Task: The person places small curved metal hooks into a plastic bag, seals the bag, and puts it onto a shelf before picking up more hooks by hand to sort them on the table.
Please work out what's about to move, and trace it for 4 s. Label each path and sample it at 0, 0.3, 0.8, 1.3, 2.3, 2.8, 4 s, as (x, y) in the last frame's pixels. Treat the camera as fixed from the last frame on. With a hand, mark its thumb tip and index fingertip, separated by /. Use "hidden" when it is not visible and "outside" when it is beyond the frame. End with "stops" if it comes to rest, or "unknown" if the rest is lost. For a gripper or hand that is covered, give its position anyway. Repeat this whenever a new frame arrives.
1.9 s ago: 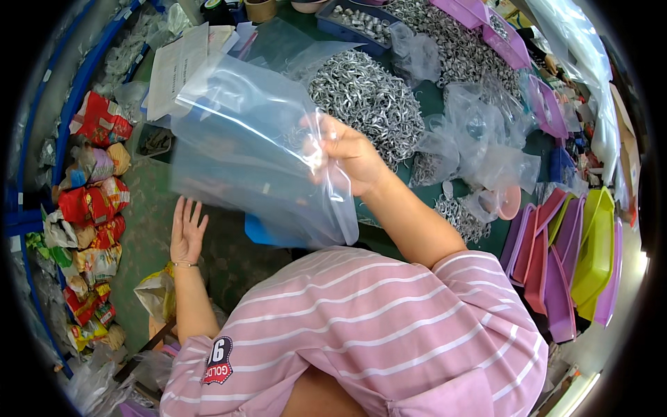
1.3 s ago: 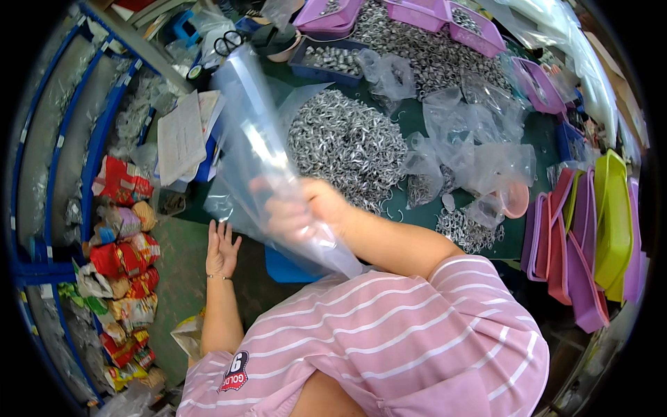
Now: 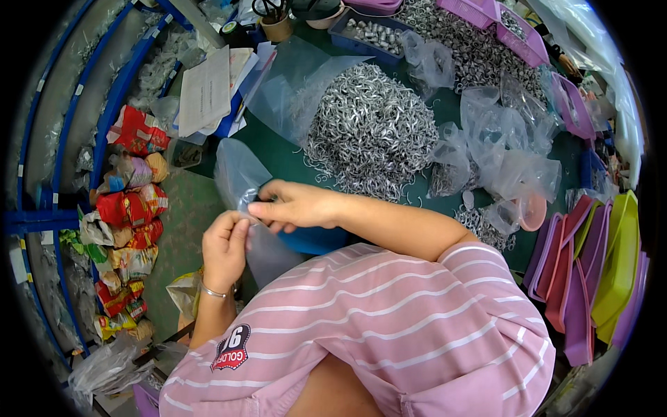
large clear plastic bag: (250, 208) (276, 198) (241, 177) (312, 114) (450, 82) (456, 78) (436, 78)
large clear plastic bag: (292, 89) (292, 89) (292, 89) (292, 89) (292, 89) (292, 89) (282, 75)
left hand: (252, 220)/(247, 228) (292, 244)/(272, 247) (129, 188)/(142, 195) (244, 71)/(239, 60) (399, 43)/(391, 45) (452, 84)/(460, 76) (311, 85)/(309, 86)
right hand: (250, 212)/(258, 205) (259, 208)/(265, 205) (308, 178)/(319, 164) (380, 153)/(369, 146) (494, 79)/(508, 68) (453, 119)/(453, 117) (364, 142)/(363, 134)

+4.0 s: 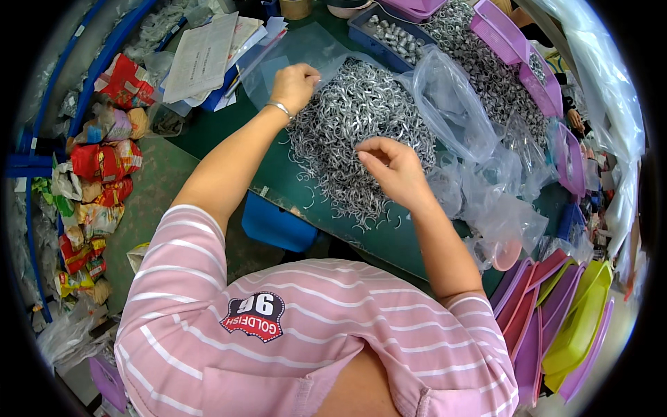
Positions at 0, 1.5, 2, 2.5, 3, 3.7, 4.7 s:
large clear plastic bag: (292, 60) (247, 165) (264, 214) (290, 53) (312, 33) (282, 64) (282, 64)
left hand: (318, 77)/(315, 76) (181, 127)/(179, 125) (192, 214)/(218, 181) (247, 58)/(254, 71) (263, 121)/(244, 81) (241, 262)/(243, 261) (258, 303)/(255, 306)
right hand: (362, 156)/(362, 146) (301, 210)/(299, 193) (405, 194)/(393, 212) (300, 111)/(292, 78) (350, 62)/(349, 60) (355, 255)/(353, 252) (325, 271)/(322, 268)

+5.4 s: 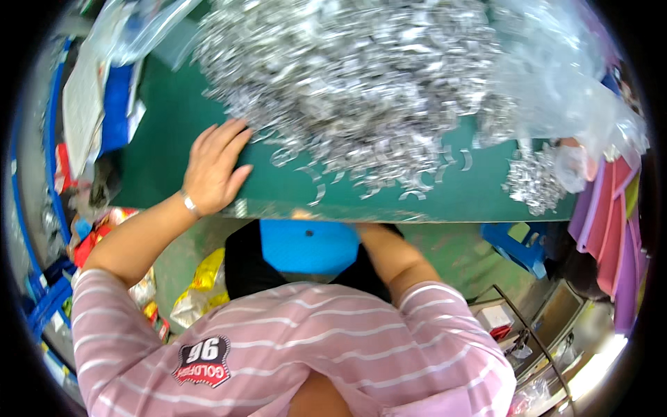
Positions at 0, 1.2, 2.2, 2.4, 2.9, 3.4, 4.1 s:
left hand: (245, 167)/(248, 131) (237, 170)/(244, 138) (377, 211)/(418, 210) (420, 272)/(443, 283) (414, 189)/(430, 173) (418, 188)/(429, 171) (423, 187)/(426, 166)
right hand: (339, 198)/(343, 184) (340, 204)/(338, 191) (402, 371)/(406, 369) (376, 416)/outside outside outside outside

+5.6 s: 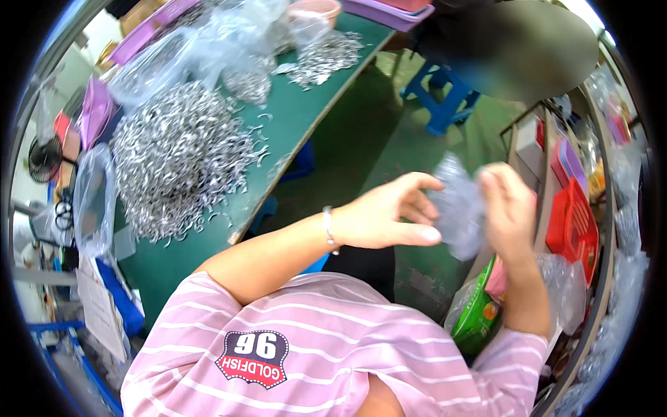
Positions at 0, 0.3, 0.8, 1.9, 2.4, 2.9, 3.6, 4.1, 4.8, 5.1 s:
small clear bag of metal hooks: (459, 206) (329, 178) (302, 164) (215, 154) (215, 156) (214, 156) (256, 83) (295, 54) (296, 33) (296, 33)
small bunch of curved metal hooks: hidden hidden hidden (309, 83) (271, 116) stops
left hand: (434, 236)/(439, 191) (307, 154)/(307, 142) (277, 127)/(286, 121) (190, 131)/(200, 118) (188, 134)/(199, 122) (186, 135)/(196, 123) (227, 41)/(236, 40) (264, 38)/(262, 44) (83, 173)/(84, 160) (60, 198)/(67, 195)
right hand: (487, 175)/(484, 182) (327, 162)/(332, 165) (334, 92)/(326, 92) (306, 82)/(310, 78) (293, 77)/(296, 73) (294, 79)/(290, 75) (298, 103)/(291, 96) (313, 90)/(318, 90) (323, 86)/(321, 83) (310, 86)/(310, 84)

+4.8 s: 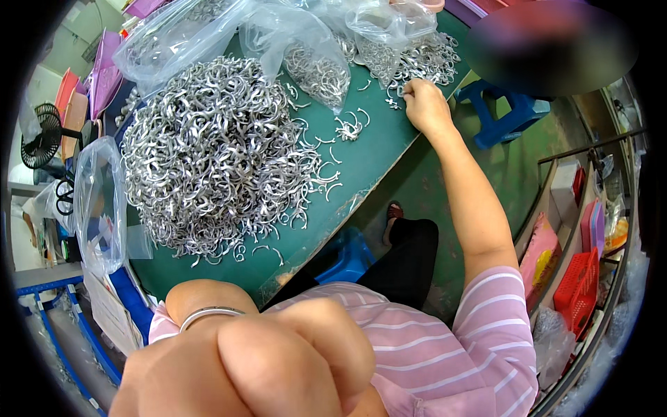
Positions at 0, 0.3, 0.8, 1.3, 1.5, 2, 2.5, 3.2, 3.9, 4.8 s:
small bunch of curved metal hooks: (349, 129) (349, 129) (349, 129) (349, 129) (349, 129) (349, 129) (345, 121) (362, 117) stops
right hand: (408, 96)/(407, 91) (393, 91)/(392, 87) (383, 95)/(379, 92) (375, 92)/(362, 90) (378, 97)/(366, 92) (385, 94)/(379, 92) (344, 112)/(354, 96) (357, 111)/(363, 108) (350, 107)/(361, 109) (346, 110)/(358, 114)

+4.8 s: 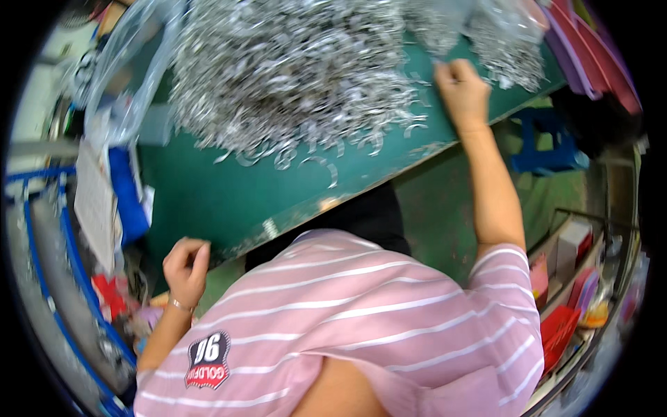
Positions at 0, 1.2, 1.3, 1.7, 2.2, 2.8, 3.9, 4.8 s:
small bunch of curved metal hooks: (452, 75) (260, 194) stops
single curved metal hook: (333, 175) (333, 175) (333, 175) (328, 171) (306, 163) (326, 178) (250, 158) hidden
left hand: (204, 250)/(203, 253) (245, 235)/(246, 237) (246, 229)/(246, 232) (241, 231)/(240, 233) (236, 234)/(233, 234) (233, 278)/(232, 272) (255, 159)/(259, 152) (231, 152)/(233, 144)
right hand: (441, 65)/(450, 73) (312, 145)/(312, 141) (344, 151)/(344, 146) (336, 174)/(336, 165) (326, 169)/(321, 163) (342, 181)/(345, 176) (262, 177)/(254, 163) (448, 97)/(449, 92)

